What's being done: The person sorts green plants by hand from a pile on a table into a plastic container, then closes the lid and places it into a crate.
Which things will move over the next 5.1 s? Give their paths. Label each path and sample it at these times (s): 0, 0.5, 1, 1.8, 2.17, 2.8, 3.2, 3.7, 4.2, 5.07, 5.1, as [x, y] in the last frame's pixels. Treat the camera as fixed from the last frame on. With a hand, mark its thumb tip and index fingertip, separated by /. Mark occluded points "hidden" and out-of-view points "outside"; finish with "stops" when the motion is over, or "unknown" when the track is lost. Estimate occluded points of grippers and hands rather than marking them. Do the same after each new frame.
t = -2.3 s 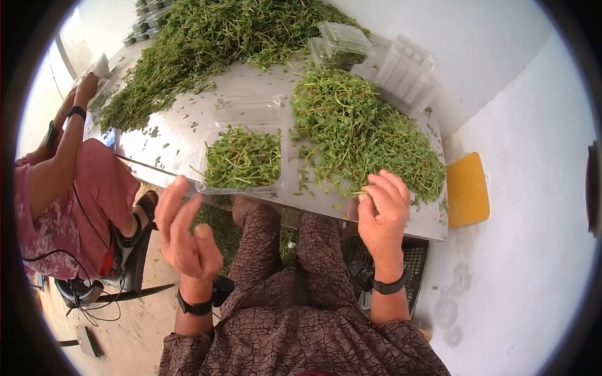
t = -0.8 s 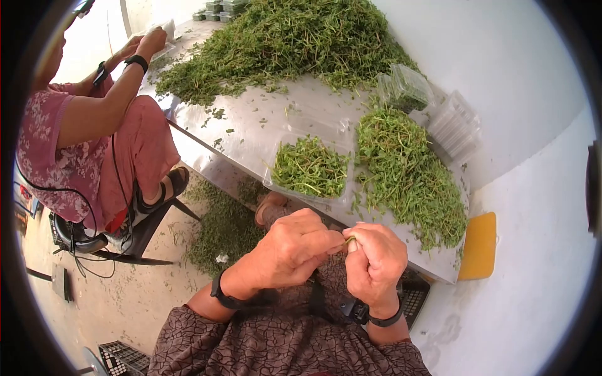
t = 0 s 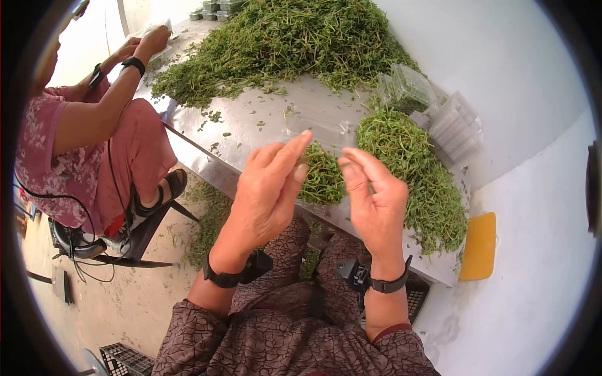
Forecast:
leafy green sprig: hidden hidden hidden hidden hidden [424, 183] [379, 160] hidden hidden hidden hidden
left hand: [296, 165]/[309, 136] [305, 231]/[321, 215] [328, 274]/[338, 268] [321, 273]/[329, 267] [321, 272]/[330, 268] [319, 271]/[323, 266] [314, 271]/[316, 265] [314, 273]/[316, 267] [352, 260]/[367, 250] [395, 199]/[383, 189] [395, 197]/[382, 188]
right hand: [345, 168]/[346, 153] [426, 204]/[430, 192] [409, 210]/[419, 210] [403, 190]/[417, 188] [407, 193]/[416, 197] [426, 184]/[425, 189] [386, 161]/[386, 160] [388, 167]/[392, 155] [425, 222]/[422, 222] [415, 234]/[417, 231] [415, 234]/[417, 231]

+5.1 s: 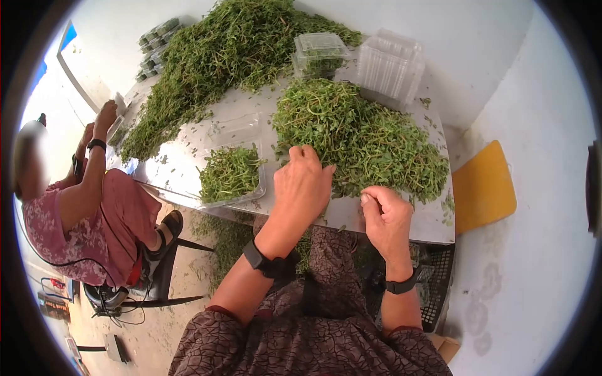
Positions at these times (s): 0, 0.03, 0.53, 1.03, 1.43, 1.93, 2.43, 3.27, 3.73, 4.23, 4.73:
small bunch of leafy greens: hidden hidden hidden hidden hidden [324, 162] [272, 171] hidden hidden hidden hidden
left hand: [328, 167]/[310, 162] [328, 165]/[309, 161] [306, 174]/[305, 170] [321, 199]/[317, 182] [329, 190]/[321, 169] [320, 170]/[310, 168] [265, 185]/[252, 178] [186, 189]/[184, 175] [188, 205]/[181, 189] [195, 209]/[185, 191] [209, 216]/[204, 211]
right hand: [365, 197]/[365, 193] [365, 197]/[365, 193] [364, 199]/[365, 194] [364, 200]/[365, 195] [364, 201]/[364, 196] [366, 202]/[365, 196] [367, 199]/[365, 196] [374, 200]/[370, 194] [301, 192]/[307, 158] [255, 183]/[261, 157] [266, 177]/[262, 155]

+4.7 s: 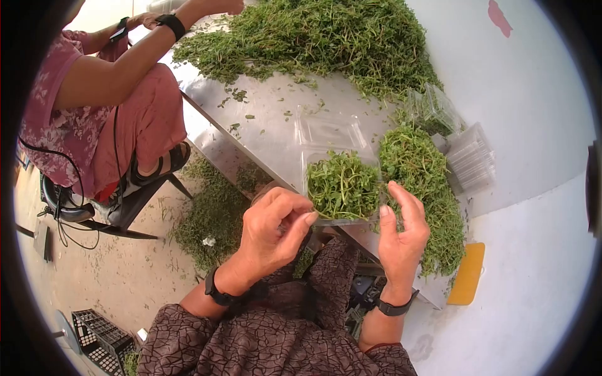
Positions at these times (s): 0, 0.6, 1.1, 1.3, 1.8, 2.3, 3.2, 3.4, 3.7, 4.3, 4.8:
clear plastic clamshell container: [342, 186] [335, 185] [333, 184] [335, 185] [332, 185] [329, 184] [342, 188] stops
left hand: [308, 213]/[308, 205] [306, 215]/[305, 202] [308, 218]/[307, 204] [298, 212]/[294, 196] [297, 205]/[296, 177] [303, 203]/[311, 182] [300, 206]/[309, 194] [306, 203]/[315, 195] [309, 200]/[324, 196] [300, 220]/[327, 206] [286, 198]/[303, 181]
right hand: [383, 208]/[392, 187] [344, 198]/[349, 166] [338, 199]/[323, 172] [352, 201]/[347, 166] [342, 193]/[338, 164] [333, 195]/[325, 169] [394, 232]/[399, 210] [385, 234]/[390, 214] [385, 235]/[388, 215] [348, 244]/[351, 221] [332, 238]/[335, 215]

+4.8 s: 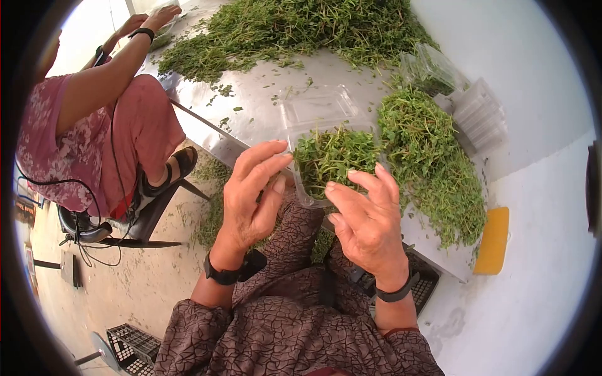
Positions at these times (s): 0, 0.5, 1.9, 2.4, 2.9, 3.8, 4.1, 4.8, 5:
left hand: [277, 181]/[290, 161] [274, 143]/[268, 125] [291, 212]/[287, 166] [295, 203]/[283, 159] [295, 204]/[285, 163] [319, 236]/[326, 193] [324, 239]/[337, 209] [288, 154]/[290, 140] [291, 167]/[289, 145]
right hand: [334, 217]/[330, 191] [375, 214]/[387, 192] [380, 186]/[384, 159] [337, 231]/[338, 205] [323, 220]/[332, 194] [390, 198]/[387, 177] [382, 185]/[386, 170] [388, 186]/[393, 166] [395, 180]/[395, 168]

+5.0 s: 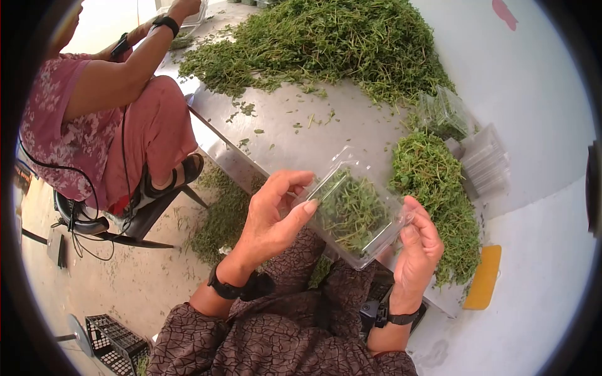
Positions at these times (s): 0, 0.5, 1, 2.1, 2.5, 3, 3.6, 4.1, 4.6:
clear plastic clamshell container: [354, 210] [355, 211] [352, 210] [356, 218] [360, 218] [358, 218] [353, 229] [334, 279] [333, 313]
left hand: [311, 203]/[311, 180] [316, 205]/[320, 184] [310, 182]/[315, 180] [310, 205]/[315, 183] [316, 206]/[323, 193] [319, 196]/[327, 199] [314, 212]/[320, 187] [288, 269]/[301, 238] [301, 289]/[308, 279]
right hand: [405, 225]/[406, 213] [407, 223]/[405, 214] [405, 216]/[401, 206] [412, 219]/[413, 204] [415, 221]/[416, 210] [407, 220]/[408, 208] [405, 219]/[403, 212] [385, 265]/[379, 264] [375, 293]/[375, 297]

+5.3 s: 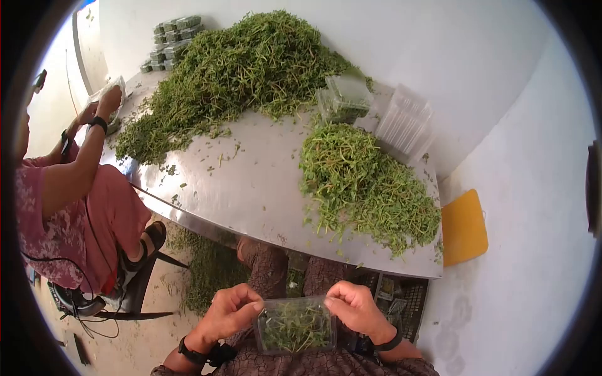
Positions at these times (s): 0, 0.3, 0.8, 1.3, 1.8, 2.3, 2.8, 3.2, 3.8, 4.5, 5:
clear plastic clamshell container: [295, 325] [298, 327] [298, 325] [297, 329] [299, 327] [303, 290] [296, 237] [294, 235] [301, 244] [296, 254] [319, 265]
left hand: [260, 304]/[259, 306] [263, 306]/[258, 308] [263, 304]/[263, 306] [263, 307]/[267, 307] [267, 301]/[271, 302] [250, 276]/[262, 271] [256, 267]/[264, 245] [273, 262]/[269, 228] [283, 268]/[280, 235] [264, 258]/[263, 222] [297, 272]/[282, 217]
right hand: [324, 301]/[327, 304] [328, 303]/[333, 306] [330, 301]/[333, 304] [333, 304]/[328, 304] [335, 303]/[328, 303] [357, 277]/[349, 276] [353, 245]/[346, 244] [347, 251]/[340, 250] [353, 262]/[346, 264] [374, 258]/[363, 227] [362, 281]/[364, 243]

